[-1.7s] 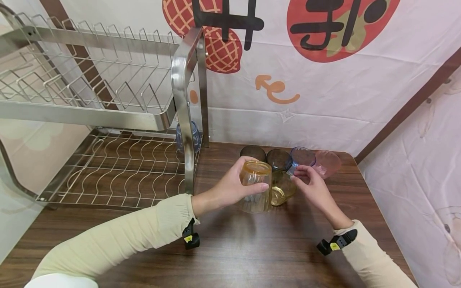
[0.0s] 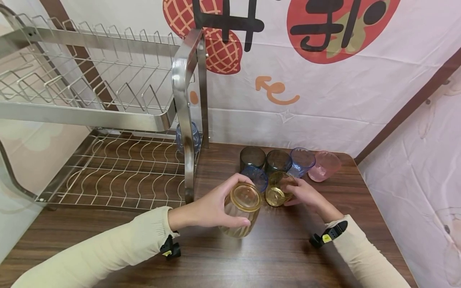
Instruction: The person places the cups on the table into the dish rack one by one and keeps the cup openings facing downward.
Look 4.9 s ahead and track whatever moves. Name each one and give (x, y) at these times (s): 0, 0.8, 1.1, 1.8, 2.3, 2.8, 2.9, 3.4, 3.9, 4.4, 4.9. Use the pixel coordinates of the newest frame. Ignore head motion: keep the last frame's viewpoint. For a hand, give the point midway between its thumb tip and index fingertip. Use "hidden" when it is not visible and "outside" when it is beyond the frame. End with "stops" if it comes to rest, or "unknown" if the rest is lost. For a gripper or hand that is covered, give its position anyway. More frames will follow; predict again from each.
yellow translucent cup: (240, 210) (220, 211) (212, 209) (175, 208) (158, 193) (150, 170) (149, 166) (148, 151) (151, 146) (159, 145) (163, 143)
left hand: (243, 204) (223, 205) (213, 201) (176, 198) (156, 183) (147, 158) (146, 154) (143, 138) (151, 136) (157, 136) (160, 134)

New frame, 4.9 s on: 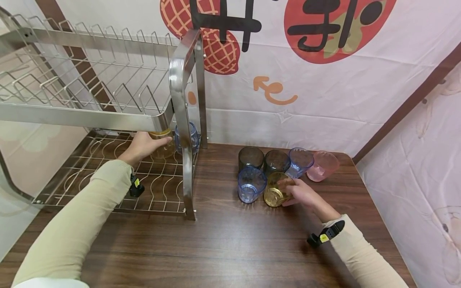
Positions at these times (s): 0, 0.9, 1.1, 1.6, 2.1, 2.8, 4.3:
left hand: (158, 135) (156, 132) (156, 133) (156, 133) (155, 132) (140, 121) (122, 143)

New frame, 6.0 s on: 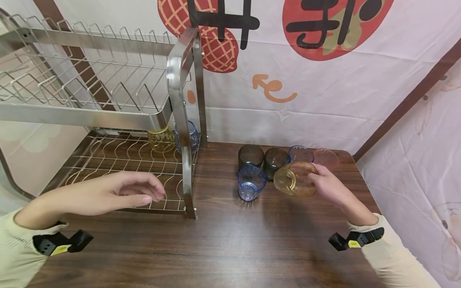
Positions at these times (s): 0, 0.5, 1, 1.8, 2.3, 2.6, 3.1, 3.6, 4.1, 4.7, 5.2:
yellow translucent cup: (295, 179) (295, 177) (292, 180) (283, 183) (274, 183) (267, 185) (257, 185) (253, 184) (250, 185) (246, 188) (242, 187)
left hand: (147, 196) (173, 199) (200, 189) (223, 180) (232, 172) (239, 170) (247, 166) (250, 171) (248, 172) (244, 175) (240, 175)
right hand: (289, 172) (289, 170) (287, 169) (278, 168) (272, 168) (266, 169) (259, 172) (252, 180) (246, 188) (256, 180) (264, 167)

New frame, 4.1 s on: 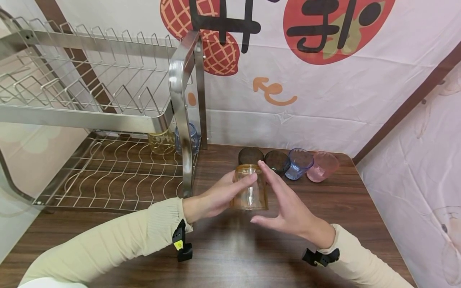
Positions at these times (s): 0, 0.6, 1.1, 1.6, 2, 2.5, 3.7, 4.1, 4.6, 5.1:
yellow translucent cup: (250, 187) (247, 191) (243, 190) (239, 191) (238, 193) (232, 192) (221, 202) (216, 207) (204, 209) (185, 210)
left hand: (249, 174) (244, 177) (241, 177) (239, 178) (238, 179) (234, 180) (226, 193) (221, 198) (209, 201) (188, 200)
right hand: (246, 191) (256, 182) (264, 169) (261, 172) (260, 171) (259, 171) (247, 181) stops

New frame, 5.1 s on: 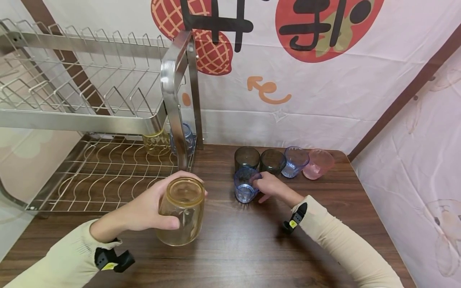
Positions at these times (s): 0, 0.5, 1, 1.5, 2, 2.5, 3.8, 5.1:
yellow translucent cup: (181, 211) (151, 204) (128, 183) (116, 167) (112, 156) (113, 150) (123, 145) (128, 144)
left hand: (183, 201) (152, 190) (129, 171) (111, 154) (107, 143) (109, 141) (124, 131) (122, 129)

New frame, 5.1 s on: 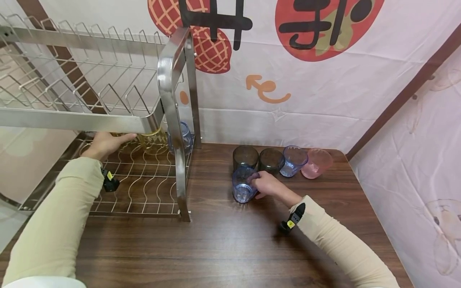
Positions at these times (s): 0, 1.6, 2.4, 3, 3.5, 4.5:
blue translucent cup: (245, 185) (246, 186) (247, 187) (250, 184) (254, 184) (256, 184)
left hand: (118, 127) (96, 119) (95, 136) (101, 161) (111, 180) (158, 210)
right hand: (242, 184) (243, 185) (242, 187) (246, 183) (248, 181) (252, 177)

